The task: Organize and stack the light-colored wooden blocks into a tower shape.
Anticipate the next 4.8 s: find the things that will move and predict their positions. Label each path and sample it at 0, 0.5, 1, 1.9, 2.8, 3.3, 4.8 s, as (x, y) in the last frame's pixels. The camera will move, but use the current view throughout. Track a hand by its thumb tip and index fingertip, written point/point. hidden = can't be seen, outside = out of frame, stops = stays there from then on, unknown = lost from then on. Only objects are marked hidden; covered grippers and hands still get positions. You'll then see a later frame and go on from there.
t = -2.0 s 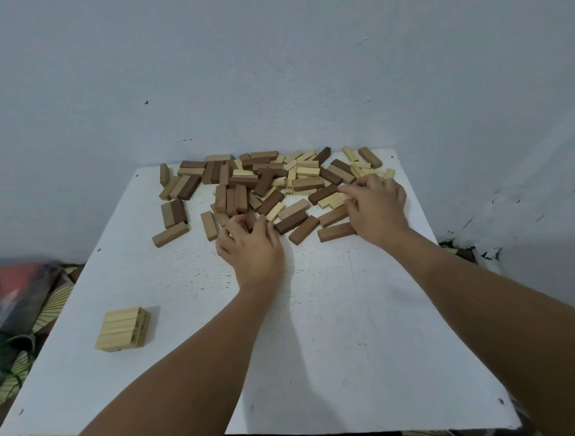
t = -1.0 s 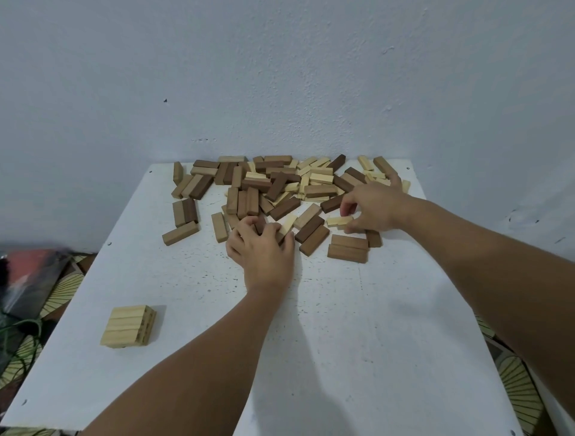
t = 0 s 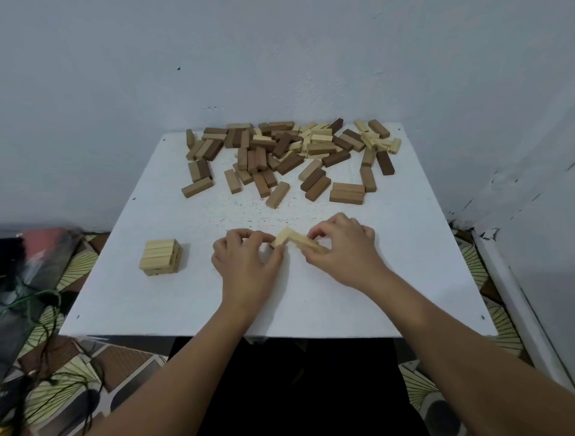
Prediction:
light wooden block: (281, 237) (282, 241) (296, 245) (295, 251) stops
light wooden block: (305, 241) (302, 247) (311, 251) (304, 251) stops
light wooden block: hidden (314, 236) (321, 241) (313, 251) stops
left hand: (281, 244)/(274, 240) (291, 253)/(285, 241) (300, 258)/(296, 250) (305, 265)/(295, 252) (305, 264)/(294, 251) (305, 265)/(295, 252) (308, 266)/(304, 234)
right hand: (302, 244)/(307, 237) (320, 236)/(321, 221) (327, 236)/(333, 237) (316, 245)/(314, 238) (315, 245)/(317, 229) (316, 245)/(316, 231) (308, 264)/(306, 233)

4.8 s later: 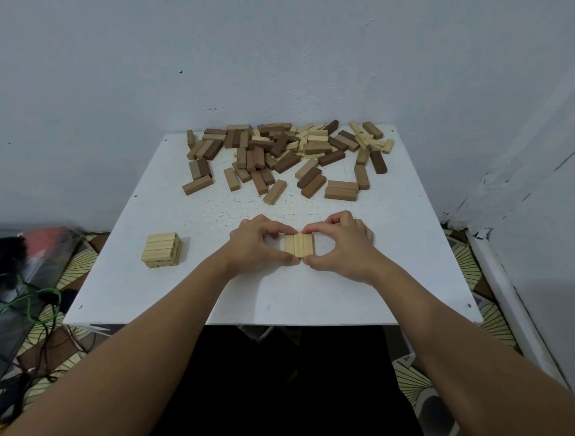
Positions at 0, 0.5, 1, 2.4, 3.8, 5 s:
light wooden block: (290, 245) (224, 226) (145, 241) stops
light wooden block: (299, 245) (233, 226) (153, 240) stops
light wooden block: (308, 245) (244, 226) (162, 238) (165, 243) stops
left hand: (303, 258)/(300, 228) (233, 242)/(235, 209) (150, 255)/(154, 221) (146, 263)/(150, 230) (132, 201)/(121, 180) (351, 150)/(351, 136)
right hand: (303, 256)/(302, 228) (237, 242)/(239, 207) (151, 256)/(158, 224) (163, 262)/(164, 228) (214, 209)/(216, 193) (367, 161)/(362, 154)

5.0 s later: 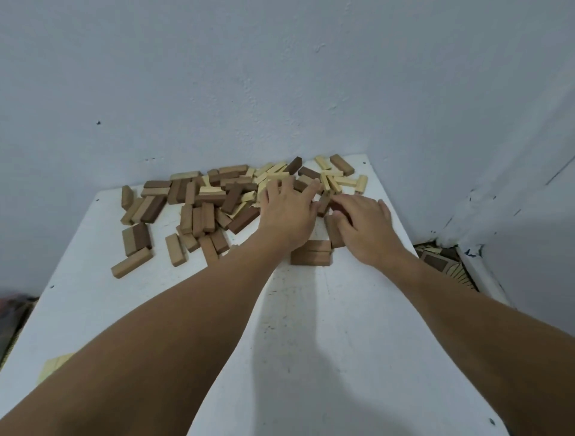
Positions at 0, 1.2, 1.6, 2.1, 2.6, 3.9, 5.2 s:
light wooden block: (325, 183) (325, 183) (325, 183) (323, 182) (289, 266) (252, 333) hidden
light wooden block: (333, 184) (333, 184) (333, 184) (331, 183) (299, 259) (276, 353) (271, 348)
light wooden block: (361, 183) (344, 205) (341, 206) (339, 201) (358, 218) (287, 355) (276, 365)
left hand: (316, 200)/(316, 181) (341, 193)/(327, 172) (342, 192)/(325, 174) (337, 184)/(319, 169) (310, 274)/(295, 243) (250, 335)/(249, 317) (272, 369)/(275, 339)
right hand: (338, 211)/(331, 199) (350, 208)/(350, 200) (346, 209)/(346, 206) (345, 210)/(342, 198) (361, 221)/(361, 221) (287, 361)/(284, 314) (307, 332)/(292, 323)

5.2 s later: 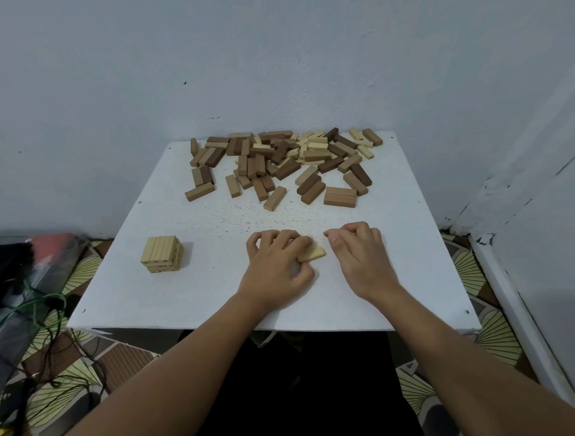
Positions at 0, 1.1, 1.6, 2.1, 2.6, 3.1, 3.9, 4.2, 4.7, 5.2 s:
left hand: (307, 263)/(311, 245) (291, 243)/(286, 227) (267, 225)/(273, 210) (273, 235)/(276, 213) (282, 232)/(286, 216) (270, 247)/(274, 226) (279, 246)/(285, 229) (280, 244)/(286, 228) (282, 250)/(280, 227) (299, 263)/(292, 255)
right hand: (338, 234)/(323, 238) (334, 250)/(331, 259) (337, 239)/(327, 241) (336, 219)/(327, 207) (327, 224)/(327, 206) (336, 226)/(334, 208) (332, 229)/(330, 210) (336, 228)/(330, 210) (318, 237)/(321, 213) (321, 260)/(321, 236)

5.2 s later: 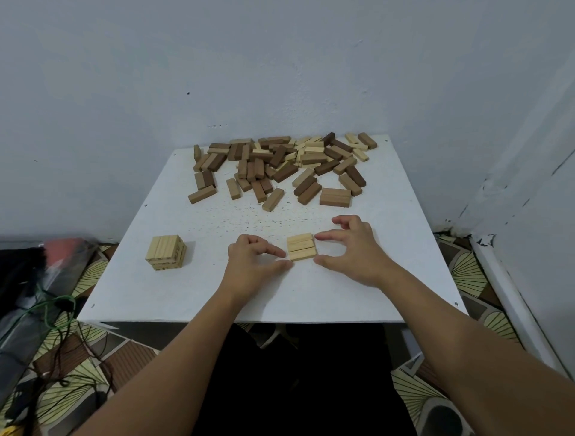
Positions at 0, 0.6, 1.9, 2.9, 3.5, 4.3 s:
light wooden block: (299, 239) (300, 239) (300, 238) (275, 222) (157, 230) (155, 237)
light wooden block: (301, 245) (301, 246) (302, 245) (277, 230) (157, 238) (155, 245)
light wooden block: (303, 253) (302, 254) (304, 253) (278, 238) (156, 245) (155, 252)
left hand: (293, 260)/(287, 252) (292, 258)/(288, 249) (297, 259)/(279, 230) (269, 241)/(266, 216) (150, 251)/(155, 223) (144, 262)/(149, 230)
right hand: (315, 257)/(315, 234) (314, 254)/(315, 240) (315, 254)/(313, 220) (289, 246)/(283, 218) (163, 253)/(170, 226) (168, 258)/(169, 231)

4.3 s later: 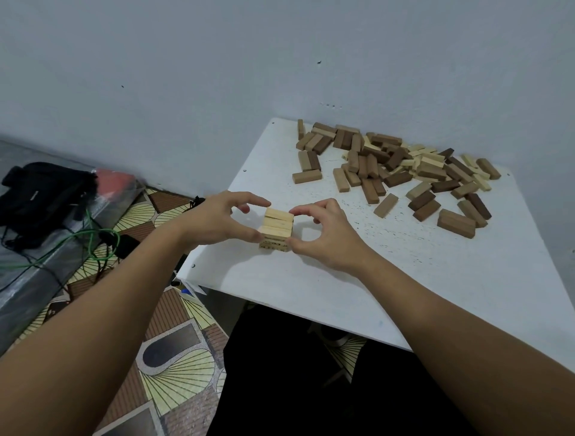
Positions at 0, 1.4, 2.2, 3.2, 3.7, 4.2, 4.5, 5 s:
left hand: (262, 238)/(271, 204) (245, 192)/(266, 197) (253, 201)/(266, 197) (250, 201)/(263, 199) (233, 137)/(255, 144) (407, 206)/(396, 182) (439, 204)/(436, 184) (438, 181)/(431, 173)
right hand: (287, 240)/(289, 211) (306, 216)/(284, 218) (293, 208)/(287, 207) (289, 214)/(286, 211) (378, 197)/(356, 186) (438, 224)/(442, 202) (456, 219)/(452, 203) (467, 194)/(463, 186)

